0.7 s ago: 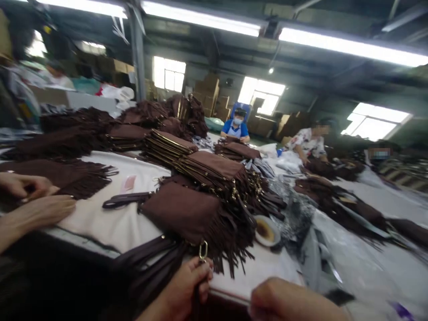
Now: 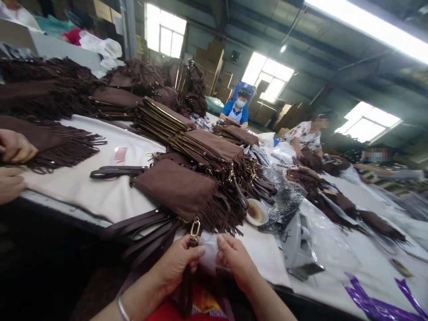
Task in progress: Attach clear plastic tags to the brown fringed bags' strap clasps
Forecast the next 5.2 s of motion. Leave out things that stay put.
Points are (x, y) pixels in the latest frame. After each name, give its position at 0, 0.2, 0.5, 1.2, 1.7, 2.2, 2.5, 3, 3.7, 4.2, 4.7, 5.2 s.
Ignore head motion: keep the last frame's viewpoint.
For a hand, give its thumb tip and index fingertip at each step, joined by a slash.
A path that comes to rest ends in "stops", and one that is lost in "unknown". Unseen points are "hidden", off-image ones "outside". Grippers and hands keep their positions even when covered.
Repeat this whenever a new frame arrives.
clear plastic sleeve: (209, 253) (212, 252) (220, 274) (218, 284) (214, 283) (214, 285) (211, 276) (222, 303) (211, 276) (207, 270) (200, 264) (206, 265)
left hand: (205, 247)/(200, 245) (209, 249)/(205, 247) (201, 282)/(200, 284) (203, 235)/(201, 232) (204, 234)/(203, 231) (202, 238)/(201, 236) (210, 247)/(209, 246) (200, 222)/(202, 226) (199, 225)/(200, 228) (196, 221)/(196, 228) (195, 226)/(195, 232) (199, 233)/(200, 234)
right hand: (217, 233)/(215, 244) (213, 241)/(212, 252) (215, 255)/(215, 261) (212, 270)/(213, 278) (208, 274)/(207, 279) (210, 272)/(209, 274) (207, 267)/(206, 266) (216, 284)/(220, 295) (206, 235)/(205, 245) (204, 232)/(205, 245) (198, 227)/(199, 239) (201, 230)/(201, 242)

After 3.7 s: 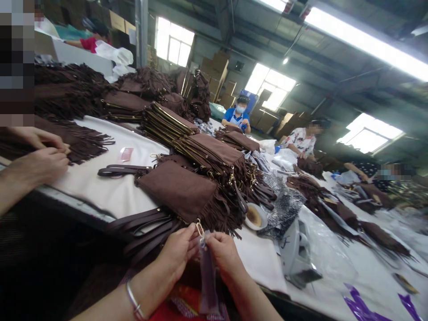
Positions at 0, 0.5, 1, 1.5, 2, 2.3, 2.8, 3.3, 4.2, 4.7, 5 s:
clear plastic sleeve: (209, 275) (204, 269) (198, 262) (204, 264) (204, 264) (200, 265) (205, 269) (205, 266) (209, 268) (212, 277) (211, 279)
left hand: (198, 224)/(200, 228) (196, 220)/(195, 227) (195, 225)/(195, 230) (199, 232)/(199, 233) (195, 234)/(195, 244) (192, 232)/(189, 245) (203, 256)/(210, 267) (206, 241)/(208, 253) (206, 242)/(207, 249) (200, 230)/(202, 237) (199, 239)/(205, 242)
right hand: (205, 235)/(204, 244) (203, 231)/(204, 245) (198, 226)/(198, 238) (201, 230)/(200, 241) (197, 225)/(200, 237) (203, 229)/(197, 240) (198, 232)/(199, 245) (201, 231)/(205, 245) (205, 252)/(206, 263) (212, 282)/(217, 296) (212, 282)/(217, 296)

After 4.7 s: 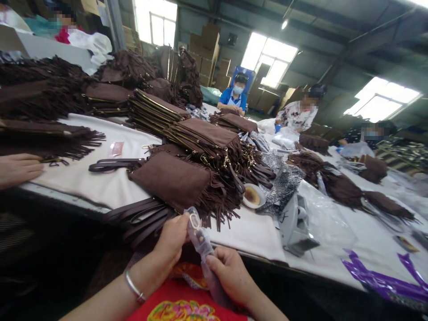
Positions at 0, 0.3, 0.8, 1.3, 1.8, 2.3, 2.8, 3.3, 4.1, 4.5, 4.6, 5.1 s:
brown fringed bag with wrist strap: (173, 181) (175, 182) (173, 182) (173, 182) (169, 184) (165, 185) (165, 186) (164, 185) hidden hidden hidden (167, 184)
clear plastic sleeve: (207, 254) (206, 255) (202, 256) (191, 255) (154, 257) (161, 240) (147, 259) (159, 244) hidden hidden hidden (168, 234)
left hand: (193, 213)/(197, 220) (193, 221)/(200, 223) (197, 210)/(196, 213) (191, 225)/(194, 230) (173, 226)/(171, 239) (170, 245)/(170, 247) (159, 235)/(164, 246) (170, 235)/(167, 252) unknown
right hand: (207, 258)/(213, 270) (207, 258)/(213, 270) (202, 258)/(208, 271) (192, 261)/(196, 271) (182, 233)/(173, 227) (169, 235)/(160, 231) (164, 240)/(168, 240) (168, 238)/(165, 236) (320, 224)/(313, 227) (317, 245)/(312, 249) (314, 245)/(310, 250) (213, 249)/(210, 257)

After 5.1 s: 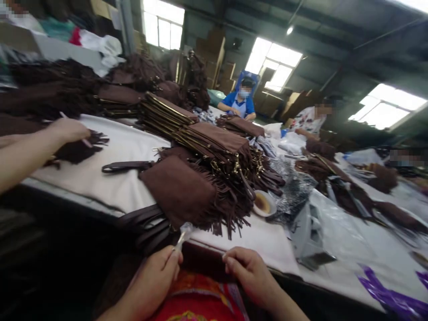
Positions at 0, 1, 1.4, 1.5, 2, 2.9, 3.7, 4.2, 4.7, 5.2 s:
brown fringed bag with wrist strap: (179, 190) (173, 197) (174, 196) (174, 197) (176, 197) (176, 197) stops
clear plastic sleeve: (181, 243) (172, 247) (173, 245) (172, 247) (167, 262) (170, 257) (169, 261) (160, 265) (163, 257) (156, 272)
left hand: (177, 251)/(177, 269) (168, 264)/(173, 274) (169, 261)/(169, 281) (170, 261)/(168, 284) (165, 270)/(168, 282) (160, 285)/(171, 262) (167, 271)/(168, 258) (156, 279)/(155, 265) (155, 260)/(156, 258) (149, 267)/(153, 273)
right hand: (229, 262)/(225, 269) (169, 266)/(160, 274) (170, 266)/(159, 273) (171, 264)/(160, 273) (169, 266)/(158, 255) (171, 266)/(160, 247) (176, 264)/(185, 235) (163, 273)/(164, 266) (174, 261)/(178, 251) (166, 272)/(164, 277)

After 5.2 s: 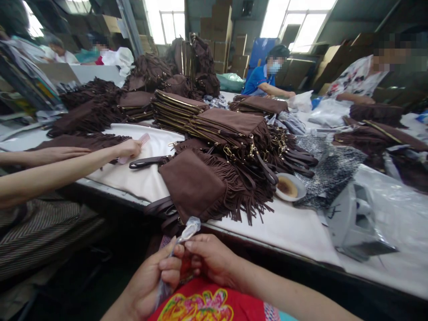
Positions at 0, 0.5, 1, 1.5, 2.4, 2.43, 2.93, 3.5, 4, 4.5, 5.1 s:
brown fringed bag with wrist strap: (193, 185) (193, 185) (192, 184) (192, 185) (193, 184) (194, 184) (193, 184) (193, 182) (193, 175) (198, 180) (196, 180)
clear plastic sleeve: (178, 249) (181, 248) (190, 236) (189, 239) (185, 244) (185, 244) (185, 242) (188, 246) (217, 236) (252, 237) (238, 236)
left hand: (173, 244)/(176, 250) (177, 241)/(177, 250) (191, 242)/(192, 250) (191, 247)/(192, 251) (184, 244)/(187, 257) (184, 244)/(187, 256) (185, 244)/(188, 254) (195, 234)/(198, 241) (210, 208)/(215, 209) (202, 207)/(193, 214) (208, 202)/(198, 216)
right hand: (185, 249)/(184, 253) (190, 248)/(193, 252) (191, 244)/(192, 256) (190, 244)/(193, 253) (189, 244)/(191, 250) (189, 244)/(190, 249) (186, 244)/(187, 245) (195, 221)/(197, 232) (213, 239)/(211, 237) (257, 242)/(254, 245) (224, 202)/(234, 210)

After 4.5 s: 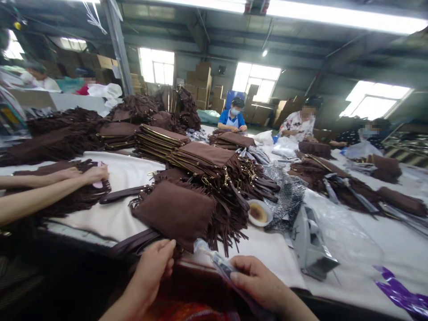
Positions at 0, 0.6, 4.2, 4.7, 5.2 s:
brown fringed bag with wrist strap: (177, 212) (174, 212) (173, 202) stops
clear plastic sleeve: (226, 269) (210, 268) hidden hidden hidden
clear plastic sleeve: hidden hidden (348, 226) (252, 235) (208, 263)
right hand: (229, 273)/(228, 278) (198, 234)/(208, 241) (337, 221)/(336, 224) (264, 250)/(261, 255) (213, 271)/(212, 278)

